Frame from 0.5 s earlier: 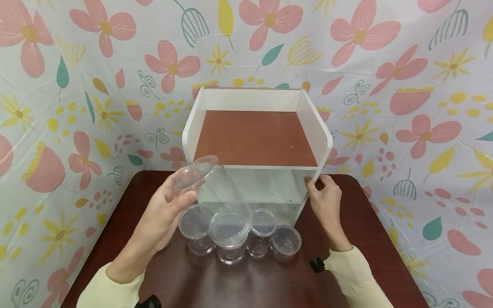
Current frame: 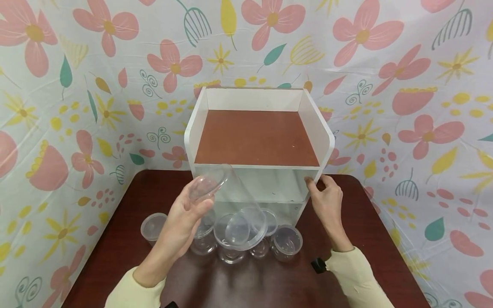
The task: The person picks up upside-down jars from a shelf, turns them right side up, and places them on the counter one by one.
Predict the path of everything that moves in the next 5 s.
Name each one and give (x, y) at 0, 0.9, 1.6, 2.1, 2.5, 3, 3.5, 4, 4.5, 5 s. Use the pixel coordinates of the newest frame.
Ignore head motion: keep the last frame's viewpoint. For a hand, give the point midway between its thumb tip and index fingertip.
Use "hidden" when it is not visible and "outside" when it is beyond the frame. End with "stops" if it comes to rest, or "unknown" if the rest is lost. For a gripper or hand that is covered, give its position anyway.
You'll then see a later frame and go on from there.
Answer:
tall clear plastic jar with lid: (227, 207) (246, 210) (247, 208) (249, 208) (251, 210) (256, 212) (267, 213) (285, 207) (298, 206) (305, 209)
left hand: (216, 187) (233, 192) (230, 193) (233, 192) (232, 194) (234, 197) (226, 196) (209, 191) (201, 182) (204, 176)
right hand: (318, 177) (325, 187) (292, 216) (276, 229) (274, 230) (282, 229) (293, 224) (315, 215) (329, 211) (341, 207)

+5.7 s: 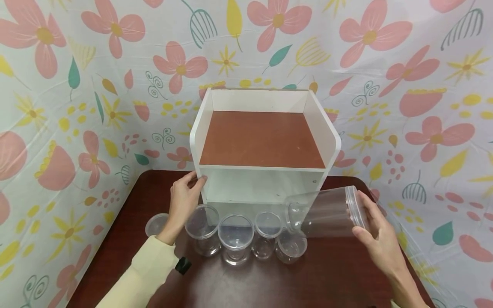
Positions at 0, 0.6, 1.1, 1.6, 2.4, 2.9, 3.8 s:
tall clear plastic jar with lid: (325, 213) (345, 215) (347, 215) (340, 221) (327, 231) stops
right hand: (363, 207) (375, 207) (370, 205) (360, 211) (344, 224) stops

